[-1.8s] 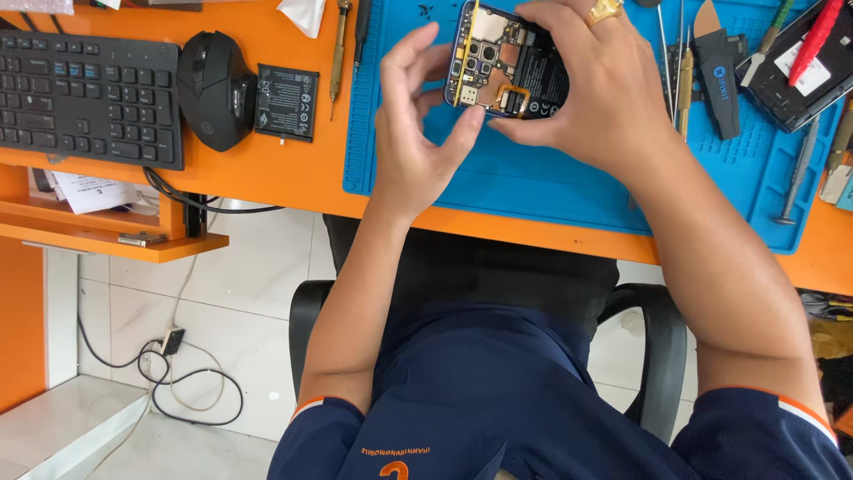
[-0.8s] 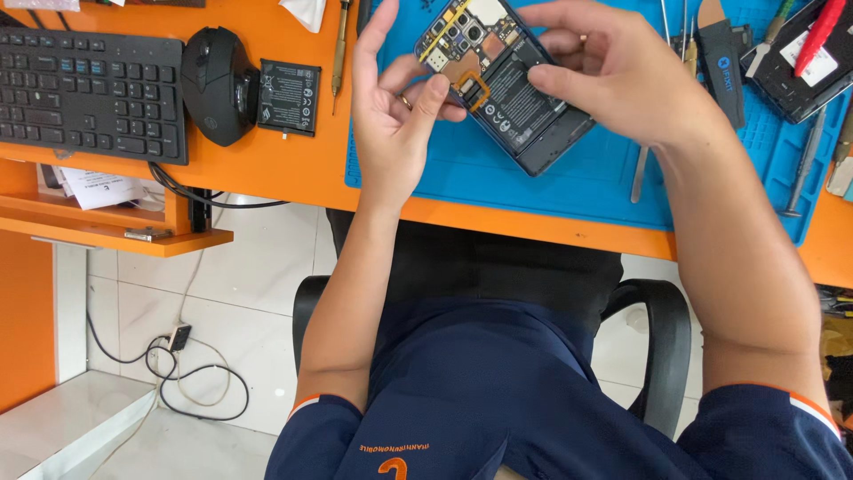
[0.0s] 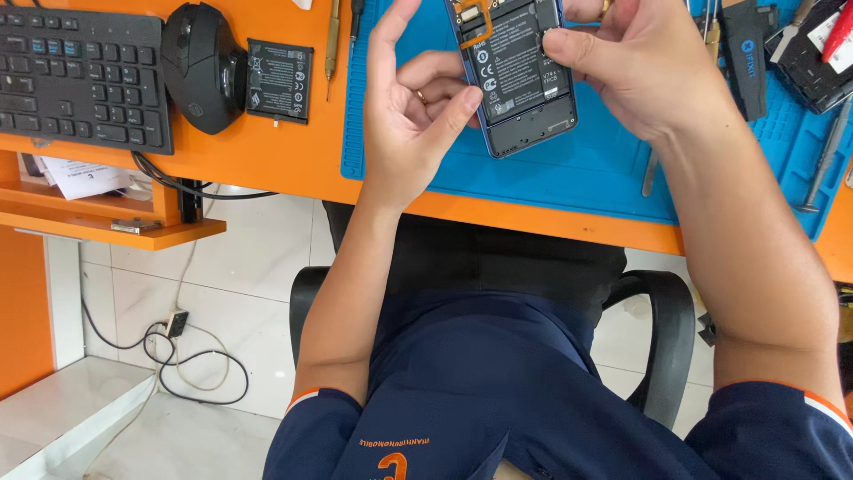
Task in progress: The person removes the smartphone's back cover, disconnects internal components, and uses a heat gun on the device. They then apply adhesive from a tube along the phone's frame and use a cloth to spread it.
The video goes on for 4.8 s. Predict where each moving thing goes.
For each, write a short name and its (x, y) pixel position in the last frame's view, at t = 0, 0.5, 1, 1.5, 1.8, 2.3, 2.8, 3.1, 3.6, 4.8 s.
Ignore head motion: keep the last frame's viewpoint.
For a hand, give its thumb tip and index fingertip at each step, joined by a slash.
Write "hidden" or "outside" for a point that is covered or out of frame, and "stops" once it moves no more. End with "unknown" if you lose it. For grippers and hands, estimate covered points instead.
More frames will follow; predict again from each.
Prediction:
opened blue smartphone: (513, 56) (497, 47) (490, 50) (483, 58) (482, 59) (483, 60) (484, 59) (483, 57) (510, 40) (545, 32)
black phone battery: (517, 69) (502, 71) (495, 75) (489, 82) (488, 83) (489, 84) (489, 83) (488, 82) (516, 68) (544, 64)
left hand: (473, 101)/(417, 13) (490, 97)/(483, 55) (487, 100)/(480, 61) (484, 93)/(475, 48) (482, 90)/(477, 46) (490, 98)/(474, 47) (490, 97)/(475, 43) (488, 96)/(478, 40) (499, 83)/(498, 45) (519, 88)/(510, 23)
right hand: (554, 48)/outside (528, 61)/(545, 6) (523, 67)/(517, 2) (515, 85)/(499, 50) (512, 89)/(511, 64) (513, 86)/(504, 56) (514, 85)/(499, 55) (512, 86)/(504, 57) (527, 49)/outside (533, 43)/outside

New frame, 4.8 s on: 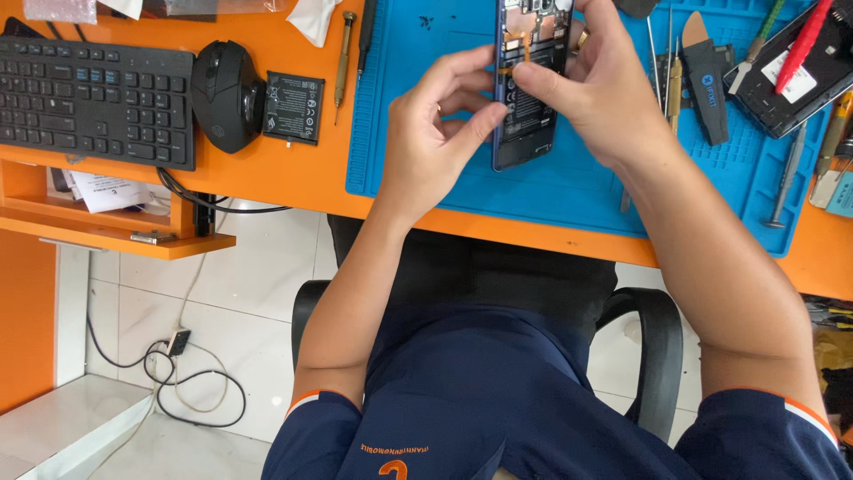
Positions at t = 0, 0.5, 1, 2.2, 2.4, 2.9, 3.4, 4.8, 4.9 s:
left hand: (506, 116)/(496, 62) (474, 76)/(468, 64) (478, 63)/(478, 63) (514, 57)/(497, 69) (514, 60)/(498, 71) (512, 63)/(499, 73) (459, 55)/(461, 49) (511, 65)/(467, 17) (478, 53)/(461, 7)
right hand: (518, 79)/outside (513, 83)/(531, 2) (511, 83)/outside (506, 79)/(527, 2) (503, 78)/(528, 5) (501, 79)/(526, 6) (522, 70)/outside stops

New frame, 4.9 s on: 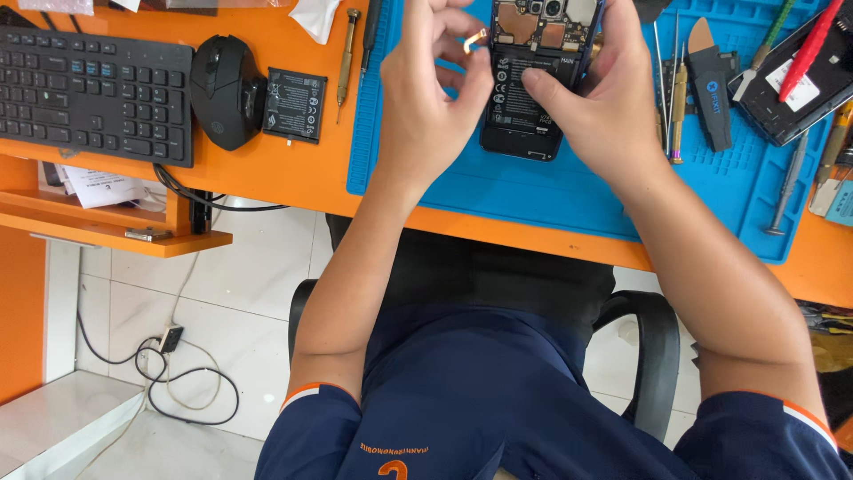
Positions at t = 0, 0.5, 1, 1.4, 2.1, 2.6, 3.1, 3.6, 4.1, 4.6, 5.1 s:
opened blue smartphone: (537, 63) (528, 67) (526, 74) (530, 72) (526, 78) (525, 66) (530, 57) (547, 57) (519, 70) (539, 57) (582, 33)
black phone battery: (529, 93) (519, 103) (514, 114) (522, 121) (514, 124) (520, 77) (526, 73) (535, 73) (507, 87) (522, 76) (551, 52)
black iFixit pry tool: (708, 87) (708, 87) (708, 87) (708, 87) (708, 87) (708, 87) (708, 87) (708, 87) (708, 87) (710, 50) (666, 156)
left hand: (485, 54)/(470, 7) (539, 71)/(526, 24) (538, 51)/(521, 58) (548, 48)/(541, 60) (527, 27)/(521, 71) (533, 96)/(518, 116) (551, 139)/(495, 80) (540, 144)/(508, 48) (706, 101)/(710, 117) (763, 128)/(779, 113) (644, 191)/(683, 149)
right hand: (523, 70)/outside (520, 77)/(537, 12) (512, 81)/(528, 2) (524, 75)/outside (509, 86)/(529, 20) (553, 66)/(527, 17) (513, 112)/(539, 17) (507, 114)/(509, 46) (476, 142)/(482, 76) (485, 139)/(473, 68) (497, 133)/(501, 38)

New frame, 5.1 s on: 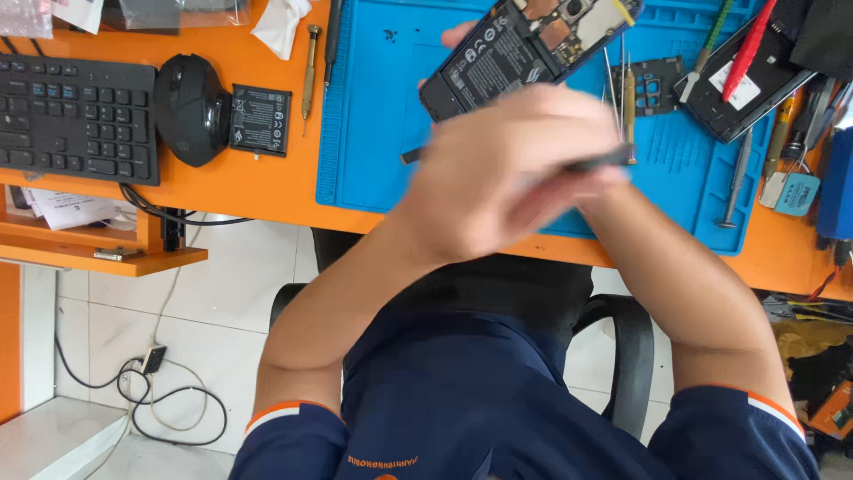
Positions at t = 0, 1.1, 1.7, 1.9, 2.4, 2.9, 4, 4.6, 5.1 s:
opened blue smartphone: (522, 48) (561, 74) (547, 63) (545, 62) (551, 60) (561, 59) (548, 49) (527, 56) (529, 74)
black phone battery: (496, 67) (513, 86) (506, 74) (504, 72) (510, 70) (517, 71) (507, 66) (506, 68) (506, 42)
black iFixit pry tool: (586, 163) (433, 181) (449, 189) (421, 149) (438, 192) (454, 204) (474, 190) (416, 227) (435, 77)
left hand: (573, 195)/(607, 155) (482, 179)/(443, 174) (489, 178)/(454, 181) (464, 161)/(434, 154) (483, 180)/(444, 181) (495, 194)/(457, 202) (480, 185)/(480, 188) (450, 218)/(443, 202) (475, 92)/(466, 54)
right hand: (451, 144)/(449, 55) (453, 144)/(478, 52) (452, 133)/(472, 41) (456, 141)/(469, 43) (467, 155)/(482, 47) (541, 49)/(495, 47) (464, 124)/(481, 55) (507, 116)/(475, 62) (564, 57)/(497, 33)

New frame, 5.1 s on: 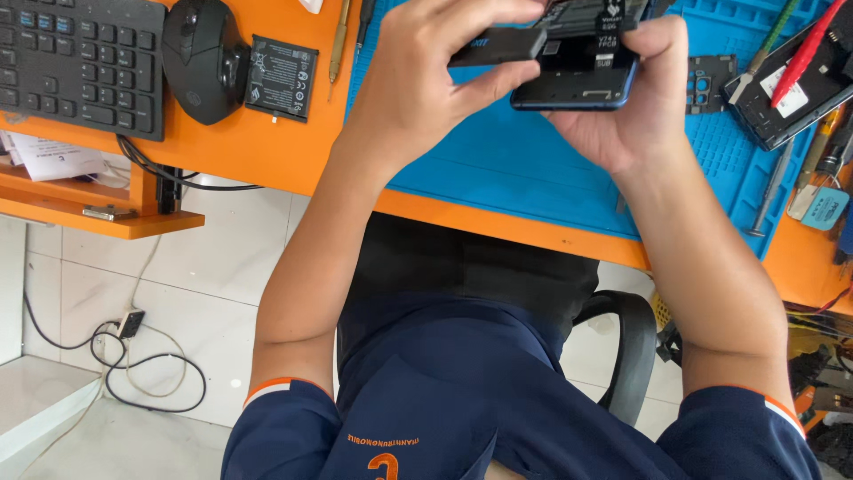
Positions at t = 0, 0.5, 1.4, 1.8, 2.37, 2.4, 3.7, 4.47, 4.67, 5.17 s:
opened blue smartphone: (586, 56) (592, 53) (574, 74) (562, 65) (559, 64) (558, 66) (738, 53) (712, 32) (697, 46) (717, 59)
black phone battery: (581, 16) (555, 22) (508, 32) (421, 41) (406, 61) (406, 61) (531, 31) (548, 1) outside outside
black iFixit pry tool: (496, 48) (522, 27) (382, 26) (297, 49) (295, 56) (295, 56) (505, 81) (536, 57) (551, 62) hidden
left hand: (536, 70)/(534, 25) (534, 42)/(533, 17) (436, 13)/(425, 59) (356, 35)/(371, 60) (347, 45)/(360, 72) (346, 45)/(359, 72) (481, 54)/(503, 40) (518, 60)/(527, 31) (558, 92)/(571, 25) (568, 58)/(586, 41)
right hand: (630, 41)/(557, 6) (637, 24)/(528, 22) (548, 107)/(510, 49) (532, 105)/(505, 19) (531, 100)/(504, 55) (530, 102)/(504, 55) outside/(686, 31) outside outside/(641, 0) outside

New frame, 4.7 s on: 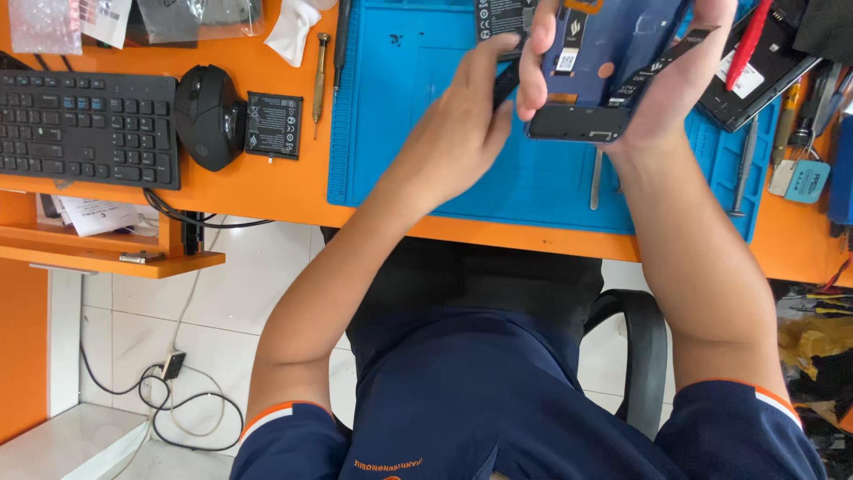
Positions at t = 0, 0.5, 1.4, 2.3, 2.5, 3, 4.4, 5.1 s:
opened blue smartphone: (606, 53) (618, 62) (566, 59) (561, 65) (558, 63) (547, 65) (488, 105) (503, 45)
black iFixit pry tool: (505, 83) hidden hidden hidden hidden hidden (598, 99) hidden
blue corded rotary tool: (842, 173) (842, 173) (842, 173) (842, 173) (842, 173) (842, 173) outside (575, 175)
left hand: (518, 108)/(519, 49) (508, 78)/(521, 62) (536, 61)/(532, 44) (528, 68)/(526, 54) (514, 77)/(548, 52) (532, 99)/(559, 91) outside (586, 227)/(576, 110)
right hand: outside/(554, 22) (720, 17)/(557, 17) (631, 44)/(538, 5) (621, 54)/(531, 16) (624, 45)/(522, 13) (611, 43)/(514, 16) (478, 161)/(442, 129) (531, 125)/(472, 67)

